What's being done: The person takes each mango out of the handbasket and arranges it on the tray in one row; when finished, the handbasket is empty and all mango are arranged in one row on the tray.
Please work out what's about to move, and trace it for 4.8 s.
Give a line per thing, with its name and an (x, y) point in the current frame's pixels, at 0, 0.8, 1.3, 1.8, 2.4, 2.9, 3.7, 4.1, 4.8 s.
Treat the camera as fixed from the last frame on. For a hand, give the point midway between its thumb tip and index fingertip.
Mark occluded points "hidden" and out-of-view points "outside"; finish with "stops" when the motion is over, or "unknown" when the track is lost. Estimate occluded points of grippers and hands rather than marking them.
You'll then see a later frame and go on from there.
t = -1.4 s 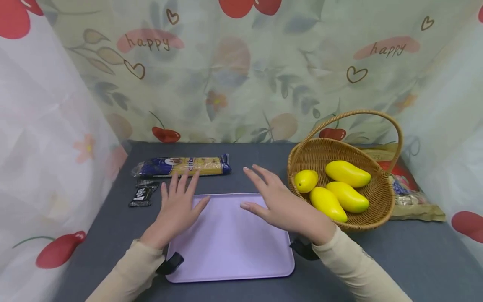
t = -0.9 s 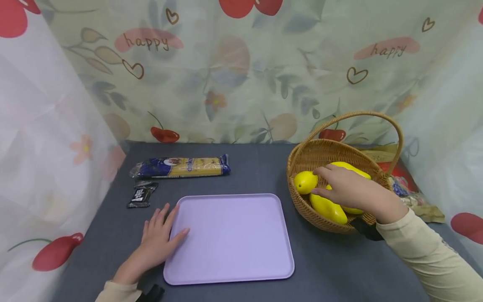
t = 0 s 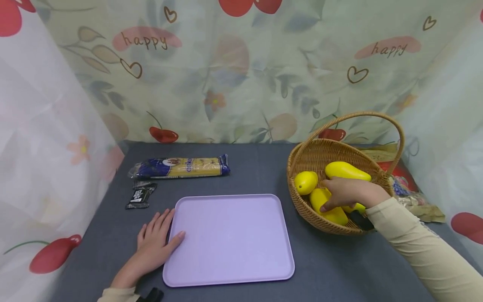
yellow mango: (328, 207) (328, 208) (328, 208) (334, 209) (347, 208) (351, 202) (322, 192) (265, 206) (210, 214)
right hand: (315, 197) (315, 199) (315, 200) (321, 201) (334, 201) (338, 193) (314, 186) (260, 199) (208, 204)

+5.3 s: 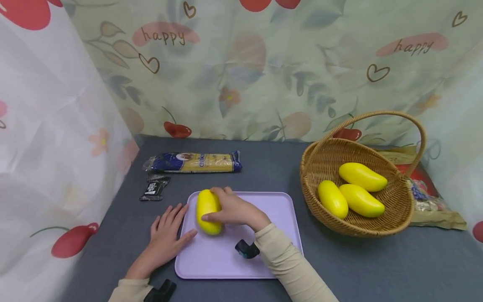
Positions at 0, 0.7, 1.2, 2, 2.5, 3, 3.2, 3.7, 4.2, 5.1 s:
yellow mango: (209, 212) (200, 212) (200, 212) (198, 212) stops
left hand: (196, 214) (195, 215) (196, 217) (193, 220) (190, 224) stops
right hand: (208, 202) (201, 202) (201, 201) (203, 202) (269, 185) (345, 164) (348, 168) (351, 170) (352, 171) (356, 164)

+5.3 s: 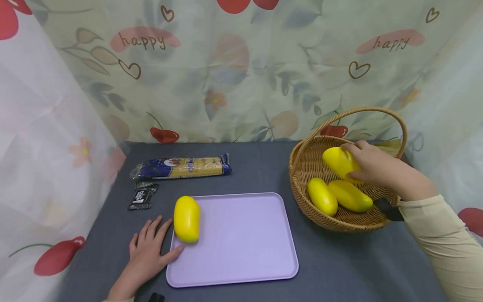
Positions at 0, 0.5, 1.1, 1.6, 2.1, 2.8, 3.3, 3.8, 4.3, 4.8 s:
yellow mango: (344, 165) (340, 177) (305, 198) (254, 215) (229, 217) (216, 218) stops
right hand: (339, 162) (336, 173) (303, 194) (254, 210) (229, 208) (218, 208) (216, 208) (216, 208) (222, 208) (268, 203)

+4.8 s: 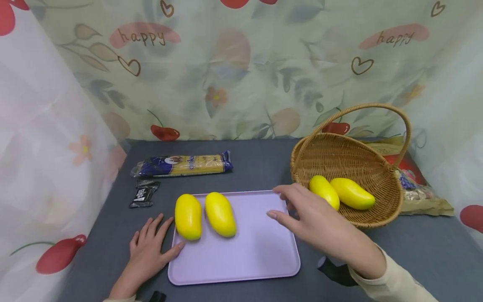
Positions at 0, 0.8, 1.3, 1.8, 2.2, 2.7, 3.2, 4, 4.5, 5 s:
yellow mango: (325, 191) (325, 191) (324, 195) (325, 194) (324, 194) (323, 195) (324, 195) (329, 189) (314, 188) (275, 202)
right hand: (270, 202) (321, 176) (315, 182) (314, 187) (315, 188) (314, 189) (314, 189) (321, 183) (308, 185) (271, 200)

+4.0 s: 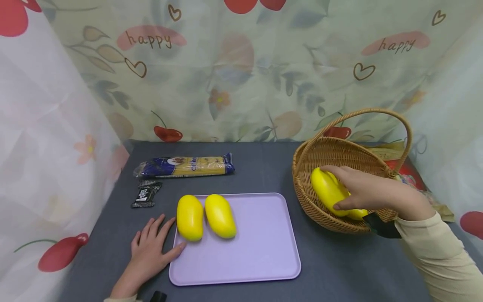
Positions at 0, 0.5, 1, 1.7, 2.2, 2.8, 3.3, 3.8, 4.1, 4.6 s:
yellow mango: (331, 191) (316, 190) (277, 204) (254, 214) (249, 213) (247, 212) (247, 212) (247, 212) (247, 212) (243, 213)
right hand: (322, 186) (310, 187) (274, 201) (251, 208) (246, 206) (244, 206) (244, 207) (244, 207) (246, 207) (290, 202)

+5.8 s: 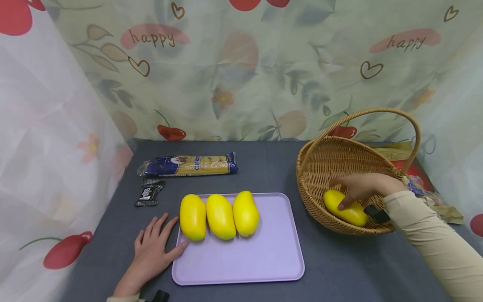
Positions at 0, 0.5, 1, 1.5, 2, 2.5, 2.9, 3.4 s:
yellow mango: (346, 207) (347, 207) (349, 201) (348, 200) (340, 200) (293, 209) (277, 212) (272, 213)
right hand: (329, 197) (329, 197) (331, 190) (331, 188) (325, 186) (288, 195) (273, 198) (270, 200)

